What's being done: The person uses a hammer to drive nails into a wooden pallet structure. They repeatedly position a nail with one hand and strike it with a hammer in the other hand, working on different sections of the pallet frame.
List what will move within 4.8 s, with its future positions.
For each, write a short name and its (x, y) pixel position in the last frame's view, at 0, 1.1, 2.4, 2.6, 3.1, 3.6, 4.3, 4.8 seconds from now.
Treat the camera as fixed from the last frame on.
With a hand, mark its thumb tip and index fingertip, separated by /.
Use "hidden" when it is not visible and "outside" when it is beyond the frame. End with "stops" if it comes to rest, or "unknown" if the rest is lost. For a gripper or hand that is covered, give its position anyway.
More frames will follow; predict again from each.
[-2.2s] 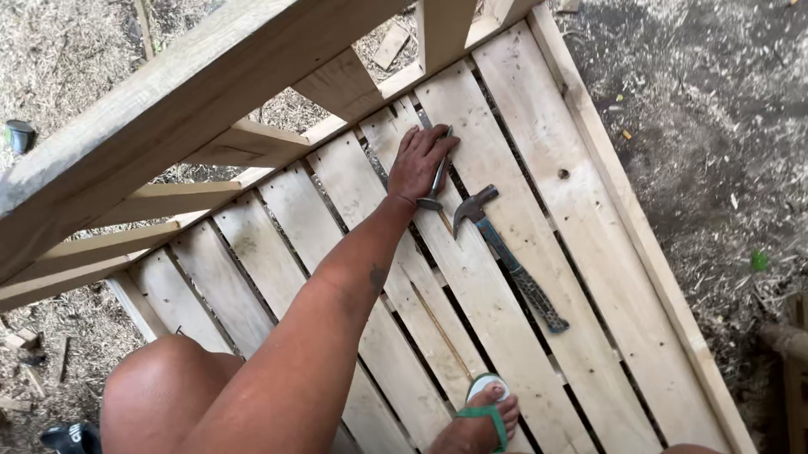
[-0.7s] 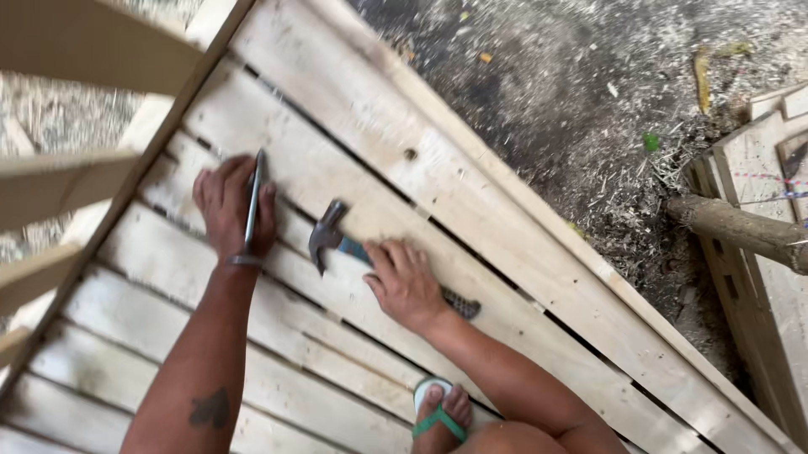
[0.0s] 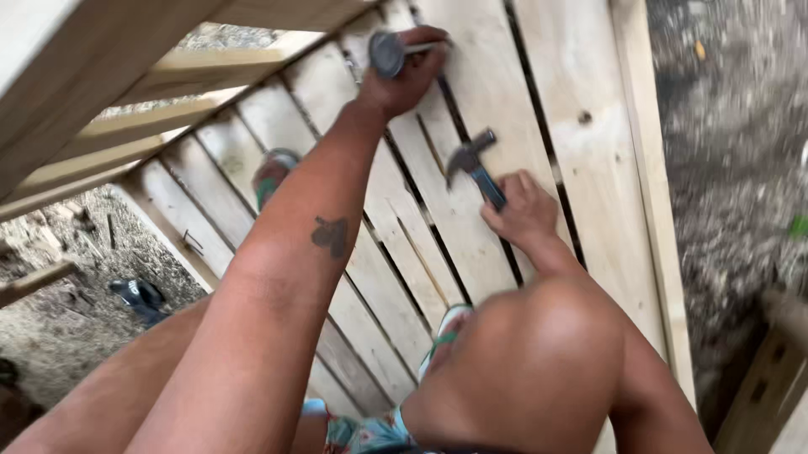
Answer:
claw hammer with blue and black handle: (500, 204) (593, 221) (633, 167) (641, 77) (618, 35) (599, 164) (613, 118) (608, 52)
metal punch with round flat head: (412, 49) (445, 52) outside outside outside outside outside outside
left hand: (427, 122)/(424, 113) (469, 33)/(465, 16) outside outside/(489, 0) outside/(487, 6) outside (479, 10)/outside outside
right hand: (490, 224)/(505, 213) (585, 223)/(594, 210) (631, 184)/(622, 157) (637, 99)/(633, 73) (599, 66)/(587, 80) (596, 168)/(579, 176) (595, 150)/(585, 146) (582, 87)/(569, 101)

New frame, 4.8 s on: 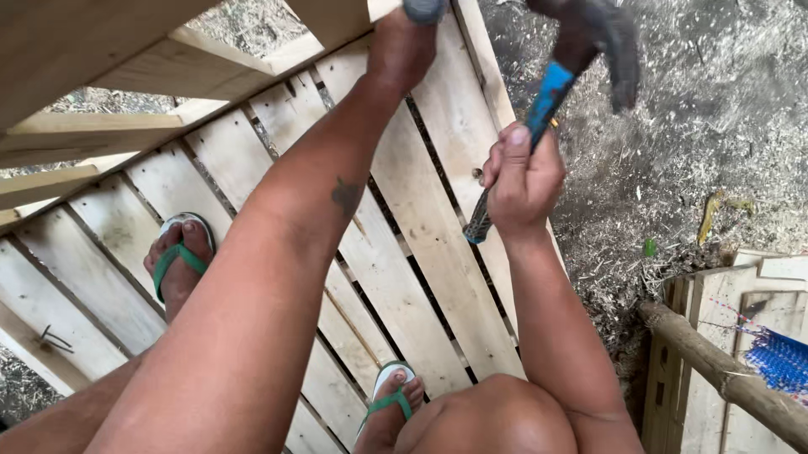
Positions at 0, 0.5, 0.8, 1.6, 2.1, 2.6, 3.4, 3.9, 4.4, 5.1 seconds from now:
claw hammer with blue and black handle: (540, 116) (479, 113) (450, 91) (464, 147) (455, 157) (463, 139) (474, 159) (504, 184) (464, 147) (470, 170)
metal punch with round flat head: (420, 11) (368, 110) (362, 105) (366, 97) (337, 60) (350, 50) (363, 40) (395, 34) (385, 38) (383, 25)
left hand: (431, 24)/(431, 20) (392, 129)/(392, 128) (392, 121)/(391, 121) (388, 100)/(391, 94) (368, 49)/(370, 43) (375, 43)/(380, 32) (389, 41)/(388, 34) (390, 45)/(387, 20) (395, 49)/(401, 33) (406, 39)/(401, 34)
right hand: (514, 140)/(500, 148) (475, 129)/(472, 122) (440, 83)/(449, 92) (450, 133)/(449, 155) (447, 150)/(444, 161) (451, 137)/(450, 152) (462, 168)/(459, 165) (479, 215)/(481, 190) (445, 171)/(436, 180) (457, 180)/(445, 194)

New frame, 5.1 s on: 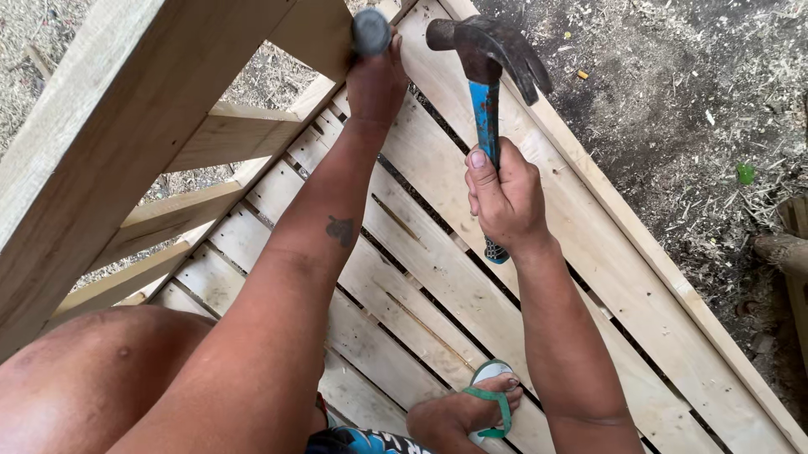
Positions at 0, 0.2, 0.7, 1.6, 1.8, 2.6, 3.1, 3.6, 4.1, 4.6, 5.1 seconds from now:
claw hammer with blue and black handle: (489, 136) (490, 127) (493, 124) (508, 160) (495, 162) (498, 165) (496, 170) (497, 71) (552, 124) (526, 135) (517, 118)
metal punch with round flat head: (375, 34) (381, 13) (399, 15) (397, 19) (397, 2) (392, 7) outside outside outside outside outside
left hand: (400, 37)/(394, 34) (401, 32)/(391, 37) (397, 35)/(389, 37) (419, 21)/(416, 13) (418, 3)/outside (416, 6)/(413, 1) (422, 1)/(411, 3) (418, 7)/(409, 5) (411, 24)/(407, 10) (415, 3)/(412, 1) (413, 8)/(403, 9)
right hand: (477, 151)/(473, 169) (477, 147)/(474, 166) (485, 149)/(477, 159) (505, 153)/(493, 168) (485, 163)/(479, 177) (483, 169)/(480, 177) (478, 173)/(477, 181) (468, 78)/(483, 94) (537, 126)/(519, 146) (514, 135)/(500, 158) (498, 148)/(497, 165)

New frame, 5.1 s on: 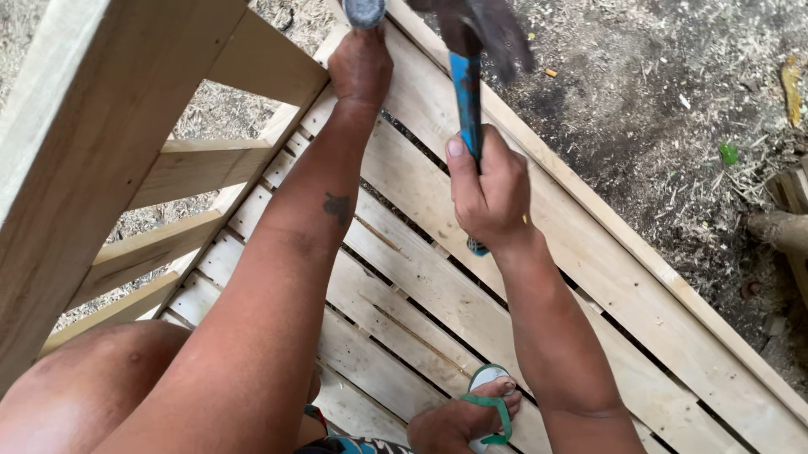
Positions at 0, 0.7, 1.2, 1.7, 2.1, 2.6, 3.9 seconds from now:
claw hammer with blue and black handle: (471, 124) (482, 139) (473, 131) (520, 161) (438, 123) (478, 157) (652, 233)
metal punch with round flat head: (365, 15) (352, 34) (359, 24) (384, 27) (381, 11) (355, 30) (340, 66)
left hand: (378, 30)/(369, 32) (375, 40)/(372, 45) (378, 29)/(375, 23) (382, 36)/(373, 21) (377, 42)/(373, 37) (373, 33)/(372, 25) (372, 62)/(373, 53)
right hand: (456, 153)/(459, 169) (462, 142)/(457, 160) (455, 134)/(451, 155) (488, 177)/(466, 168) (426, 133)/(428, 156) (470, 150)/(462, 176) (639, 232)/(654, 234)

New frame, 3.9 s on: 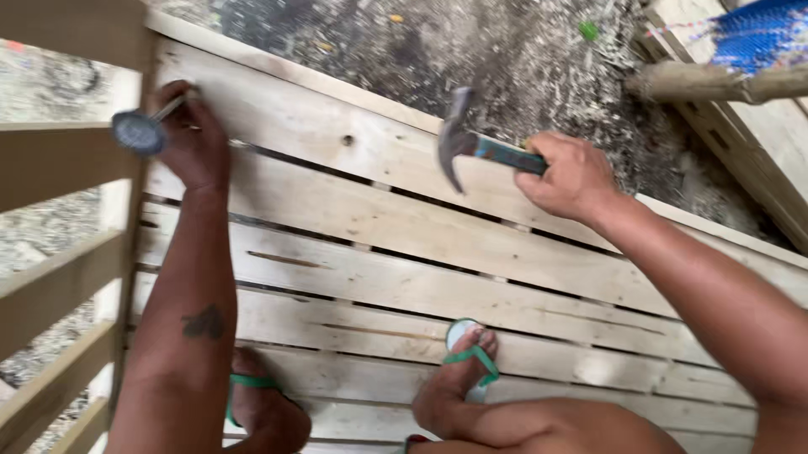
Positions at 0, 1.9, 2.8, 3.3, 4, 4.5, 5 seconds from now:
claw hammer with blue and black handle: (530, 163) hidden (309, 416) (311, 392) (211, 387) (190, 369) (205, 355)
metal punch with round flat head: (162, 113) outside (221, 410) (215, 430) (212, 423) (220, 415) (220, 407)
left hand: (196, 95)/(192, 85) outside (236, 414)/(211, 406) (219, 418)/(202, 425) (214, 417)/(203, 424) (217, 411)/(207, 413) (218, 406)/(208, 403)

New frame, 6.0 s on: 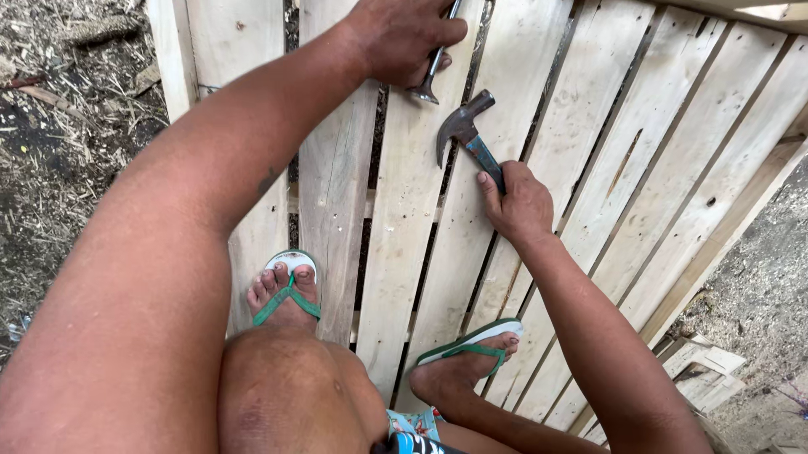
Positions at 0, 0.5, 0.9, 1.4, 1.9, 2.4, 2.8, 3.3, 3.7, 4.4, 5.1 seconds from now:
claw hammer with blue and black handle: (499, 179) (498, 191) (483, 214) (460, 223) (471, 238) (448, 253) (451, 248) (466, 245) (465, 244) (433, 245) (451, 253)
right hand: (480, 175)/(501, 181) (474, 190)/(493, 185) (453, 226)/(471, 217) (432, 222)/(453, 211) (442, 244)/(460, 234) (433, 259)/(449, 243) (429, 266)/(447, 249) (437, 255)/(459, 244) (435, 253)/(458, 242) (407, 257)/(428, 248) (425, 254)/(447, 244)

